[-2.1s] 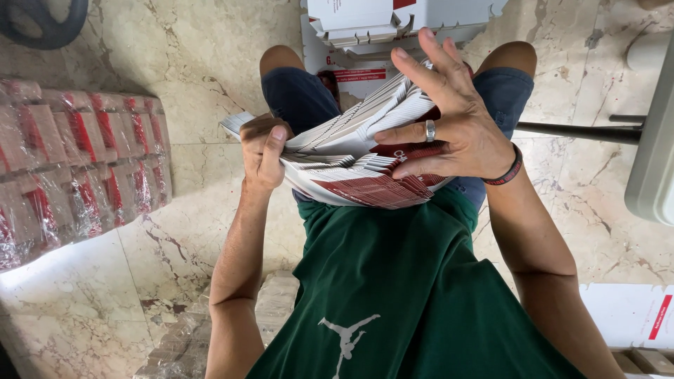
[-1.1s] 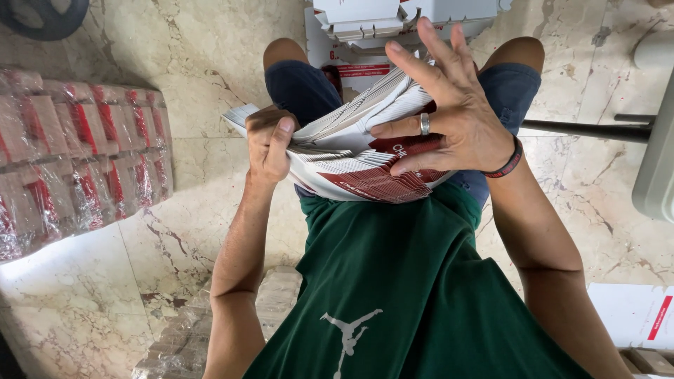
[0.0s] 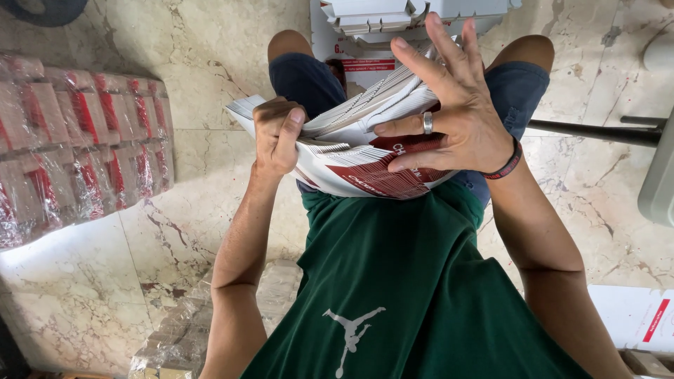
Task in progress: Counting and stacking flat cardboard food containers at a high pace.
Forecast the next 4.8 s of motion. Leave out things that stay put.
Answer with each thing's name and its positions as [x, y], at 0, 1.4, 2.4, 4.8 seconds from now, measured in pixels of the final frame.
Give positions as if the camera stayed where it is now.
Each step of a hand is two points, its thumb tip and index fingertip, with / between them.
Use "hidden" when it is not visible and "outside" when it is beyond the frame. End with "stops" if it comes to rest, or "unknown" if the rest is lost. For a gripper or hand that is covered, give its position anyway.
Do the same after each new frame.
stack of flat white and red Chicken Run cartons: [358, 144] [353, 146] [383, 127] outside
left hand: [297, 110]/[291, 138] [296, 110]/[288, 137] [338, 112]/[347, 78] unknown
right hand: [382, 168]/[372, 128] [374, 153]/[366, 128] [336, 210]/[353, 200] unknown

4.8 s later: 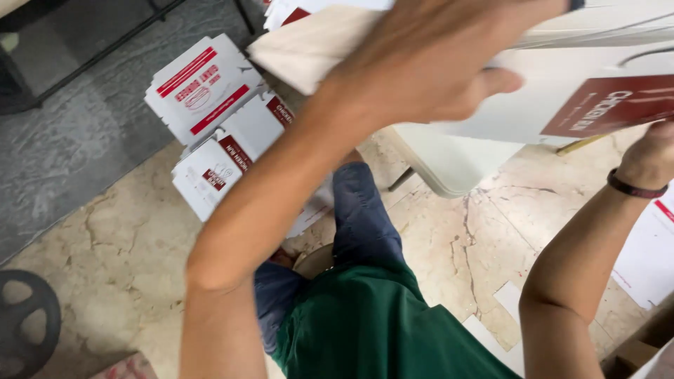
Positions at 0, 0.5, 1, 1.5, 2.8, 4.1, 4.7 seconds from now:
stack of flat white and red Chicken Run cartons: [516, 89] [555, 91] [519, 120] [541, 98] [511, 116] [256, 184] [239, 159]
left hand: [508, 82]/[526, 29] [575, 108]/[556, 52] [385, 77]/outside [389, 76]/[377, 41] [379, 113]/[363, 84] [214, 231]/[199, 225] [193, 202]/[171, 202]

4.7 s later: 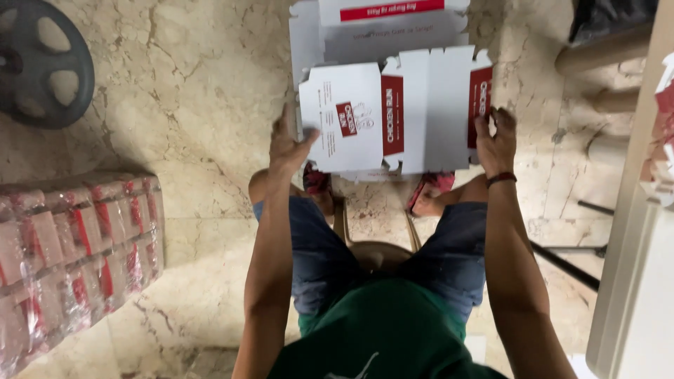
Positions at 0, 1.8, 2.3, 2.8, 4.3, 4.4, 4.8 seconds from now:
stack of flat white and red Chicken Run cartons: [395, 114] [340, 79] stops
stack of flat white and red Chicken Run cartons: [663, 121] outside outside outside outside outside outside
left hand: [317, 133]/[288, 106] outside/[646, 97] outside outside/[646, 23] outside outside outside

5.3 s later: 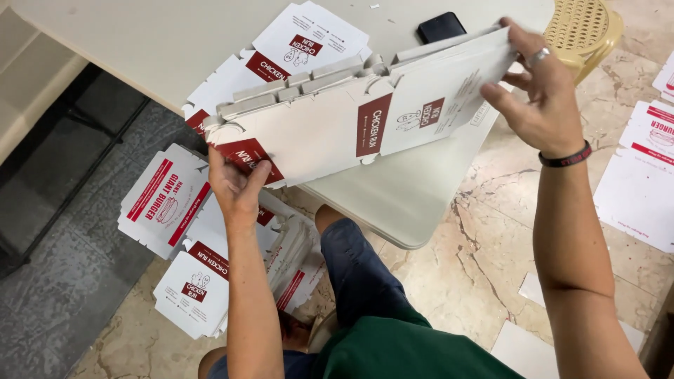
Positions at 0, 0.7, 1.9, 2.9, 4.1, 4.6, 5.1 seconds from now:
stack of flat white and red Chicken Run cartons: [363, 118] [372, 123] [239, 277] outside outside outside outside
left hand: [266, 162]/[223, 122] [281, 160]/[223, 118] [204, 352]/outside outside outside outside outside
right hand: [486, 84]/[505, 24] [487, 92]/[535, 24] [335, 230]/[354, 194] outside/[238, 352] outside outside outside

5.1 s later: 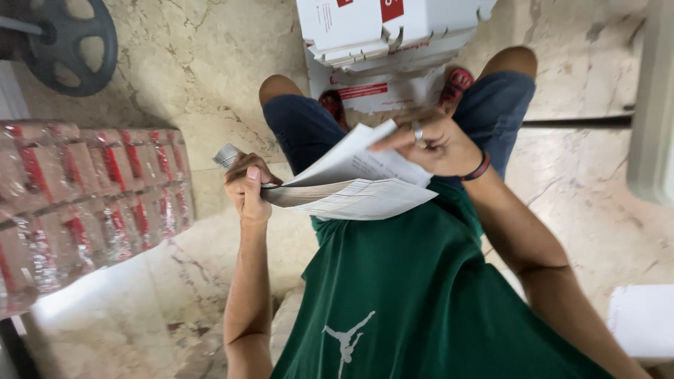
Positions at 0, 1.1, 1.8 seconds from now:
right hand: [394, 151]/[376, 145] [402, 169]/[378, 158] [391, 157]/[382, 130]

